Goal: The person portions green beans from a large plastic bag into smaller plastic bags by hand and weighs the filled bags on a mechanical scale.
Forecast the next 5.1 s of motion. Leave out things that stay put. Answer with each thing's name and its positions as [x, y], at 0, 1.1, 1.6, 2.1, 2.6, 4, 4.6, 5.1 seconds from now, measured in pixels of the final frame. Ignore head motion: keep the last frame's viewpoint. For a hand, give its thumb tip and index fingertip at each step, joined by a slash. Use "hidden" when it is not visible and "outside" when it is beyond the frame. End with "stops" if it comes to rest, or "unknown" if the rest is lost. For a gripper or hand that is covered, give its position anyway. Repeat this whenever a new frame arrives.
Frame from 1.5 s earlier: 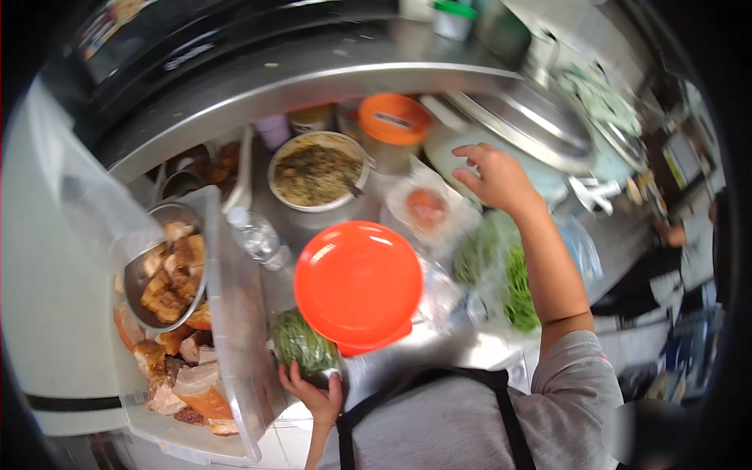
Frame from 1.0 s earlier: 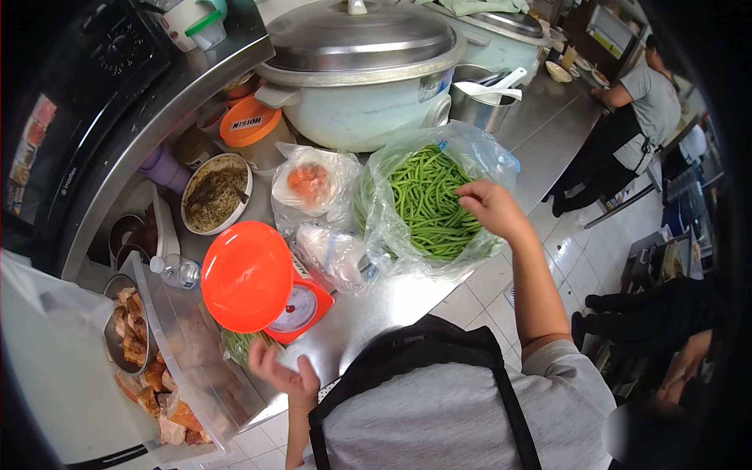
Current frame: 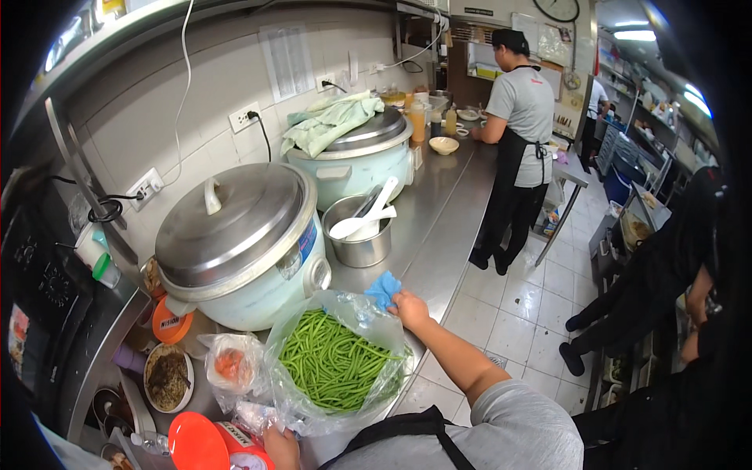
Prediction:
small clear plastic bag: hidden [265, 417] [261, 414] [271, 415] [282, 384] [290, 369] [288, 397] [282, 395]
left hand: [287, 434]/[270, 422] [281, 437]/[257, 426] [293, 428]/[271, 414] [287, 417]/[271, 407] [261, 413]/[257, 400] [326, 418]/[327, 410] [292, 395]/[290, 388] [308, 404]/[304, 401]
right hand: [388, 310]/[391, 302] [287, 429]/[274, 419] [282, 427]/[281, 423] [280, 416]/[281, 414] [313, 316]/[305, 304] [329, 373]/[332, 370] [318, 400]/[323, 393] [317, 405]/[330, 397]

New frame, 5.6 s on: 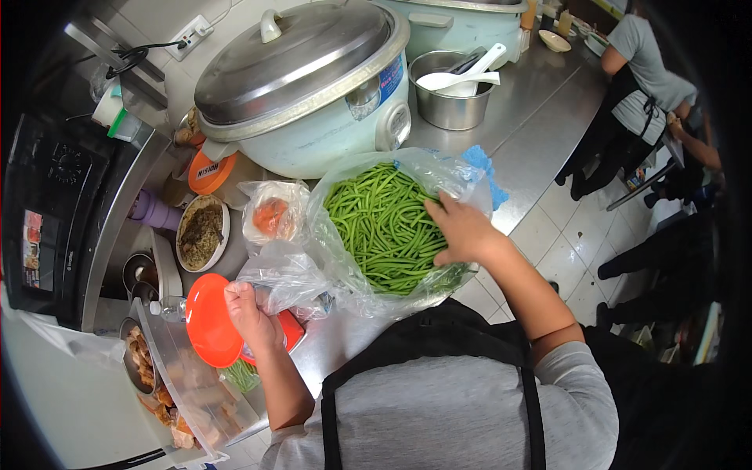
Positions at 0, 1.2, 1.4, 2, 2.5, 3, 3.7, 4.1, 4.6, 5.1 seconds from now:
small clear plastic bag: [286, 280] [329, 285] [325, 279] [334, 276] [339, 289] [354, 283] [360, 289] [360, 293] [334, 284] [333, 298]
left hand: [248, 282]/[246, 286] [339, 287]/[330, 259] [330, 287]/[327, 276] [311, 286]/[311, 280] [316, 292]/[312, 294] [334, 266]/[339, 254] [374, 232]/[368, 235] [373, 239]/[365, 228] [330, 238]/[320, 226] [329, 253]/[318, 243]
right hand: [439, 252]/[431, 205] [394, 205]/[392, 183] [389, 187]/[392, 177] [401, 204]/[381, 193] [400, 221]/[384, 199] [402, 216]/[400, 201] [393, 215]/[386, 201] [431, 227]/[429, 232] [412, 258]/[380, 216] [411, 191]/[401, 169]

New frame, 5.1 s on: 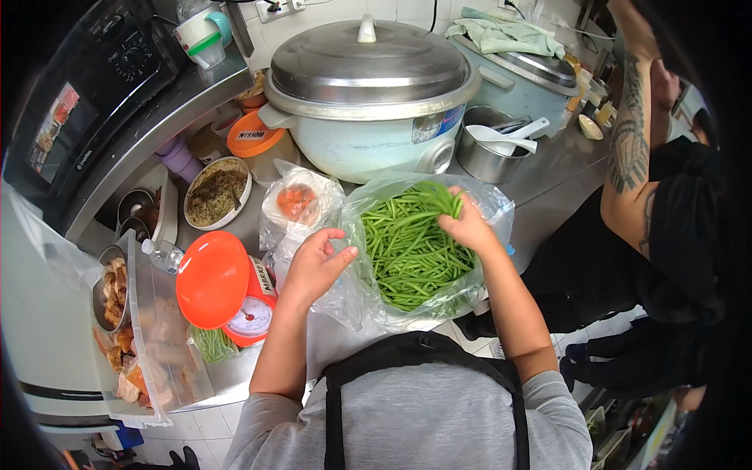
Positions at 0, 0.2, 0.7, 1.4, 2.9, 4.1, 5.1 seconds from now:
small clear plastic bag: [341, 294] [347, 294] [347, 295] [353, 276] [399, 185] [378, 264] [356, 270]
handful of green beans: hidden hidden hidden [443, 206] [419, 255] [373, 260] [347, 275]
left hand: [353, 250]/[343, 238] [368, 251]/[357, 235] [366, 266]/[355, 242] [353, 241]/[361, 230] [403, 251]/[401, 241] [356, 250]/[353, 246] [310, 242]/[307, 243]
right hand: [437, 220]/[435, 199] [437, 213]/[436, 189] [404, 240]/[392, 216] [423, 221]/[428, 207] [408, 226]/[402, 206] [399, 263]/[394, 253] [424, 250]/[421, 200]

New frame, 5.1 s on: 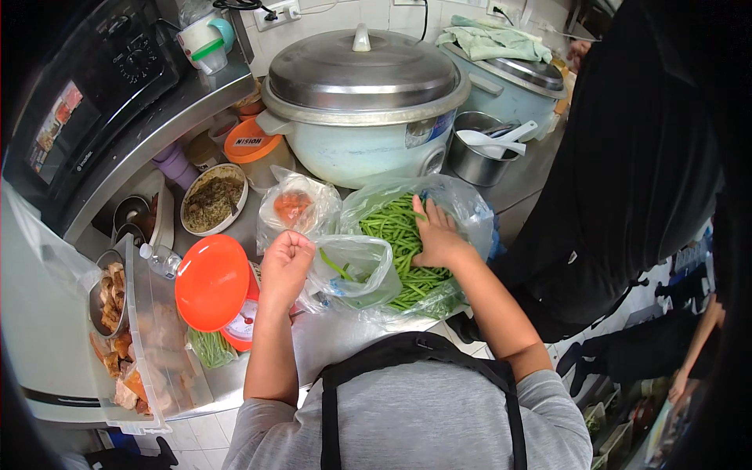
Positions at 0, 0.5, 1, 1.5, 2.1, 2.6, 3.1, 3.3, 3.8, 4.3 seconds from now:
small clear plastic bag: [355, 270] [354, 275] [367, 260] [353, 266] [365, 266] [364, 264] [385, 248] [378, 275] [391, 276] [375, 256]
handful of green beans: [347, 275] [353, 283] [352, 278] [352, 273] [364, 277] [365, 276] hidden hidden hidden hidden
handful of green beans: hidden hidden [442, 219] [389, 223] [441, 201] [436, 217] [454, 175] [387, 234] hidden hidden
left hand: [310, 243]/[307, 244] [320, 232]/[311, 243] [339, 216]/[331, 225] [319, 220]/[311, 229] [333, 220]/[325, 228] [330, 217]/[323, 225] [365, 198]/[357, 205] [370, 206]/[367, 210] [400, 237]/[393, 242] [345, 207]/[338, 214]
right hand: [420, 252]/[416, 203] [429, 230]/[431, 202] [430, 221]/[433, 204] [395, 230]/[402, 215] [424, 222]/[421, 200] [416, 231]/[417, 223] [417, 185]/[421, 172] [367, 239]/[373, 224] [366, 272]/[362, 268] [400, 246]/[388, 234]

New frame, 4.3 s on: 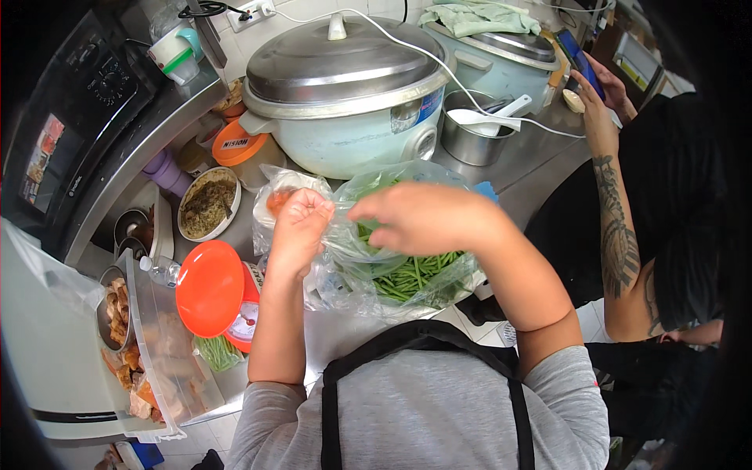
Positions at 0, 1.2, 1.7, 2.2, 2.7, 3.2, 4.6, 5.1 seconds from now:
small clear plastic bag: [364, 249] [362, 260] [373, 250] [354, 243] [351, 257] hidden [338, 264] [346, 263]
handful of green beans: hidden hidden [408, 203] [388, 205] [383, 206] [394, 206] [427, 224] [436, 183]
left hand: [329, 202]/[322, 210] [334, 259]/[312, 218] [335, 232]/[334, 219] [305, 221]/[306, 226] [260, 203]/[294, 207] [276, 200]/[282, 218] [294, 233]/[294, 231] [315, 215]/[315, 222]
right hand: [388, 237]/[375, 225] [416, 225]/[406, 206] [403, 212]/[409, 193] [392, 225]/[393, 208] [381, 238]/[380, 222] [394, 233]/[397, 210] [408, 233]/[414, 224] [358, 175]/[372, 158]

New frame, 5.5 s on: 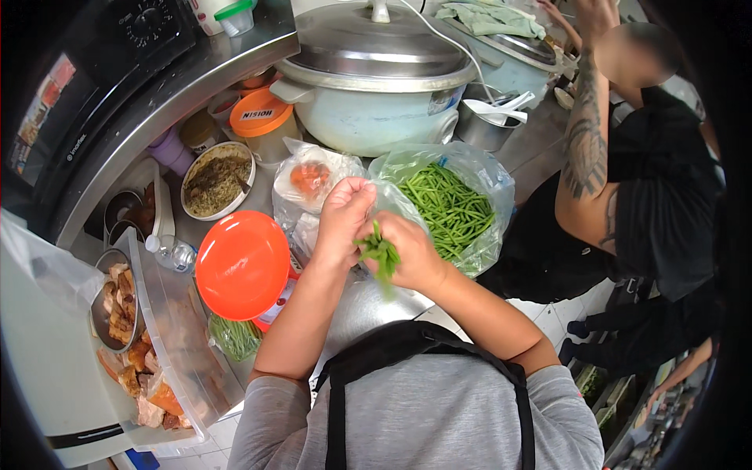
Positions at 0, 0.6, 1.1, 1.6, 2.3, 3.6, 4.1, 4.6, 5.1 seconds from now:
small clear plastic bag: [388, 209] [392, 238] [393, 239] [394, 241] hidden [382, 249] [384, 248] [384, 251] [382, 256]
left hand: [366, 183]/[364, 186] [376, 195]/[373, 194] unknown
right hand: [367, 246]/[368, 232] [391, 247]/[389, 245] [451, 230]/[444, 195] [442, 199]/[447, 188] [430, 193]/[418, 171] [431, 212]/[426, 191] [450, 198]/[447, 184] [468, 200]/[466, 196] [446, 206]/[445, 190]

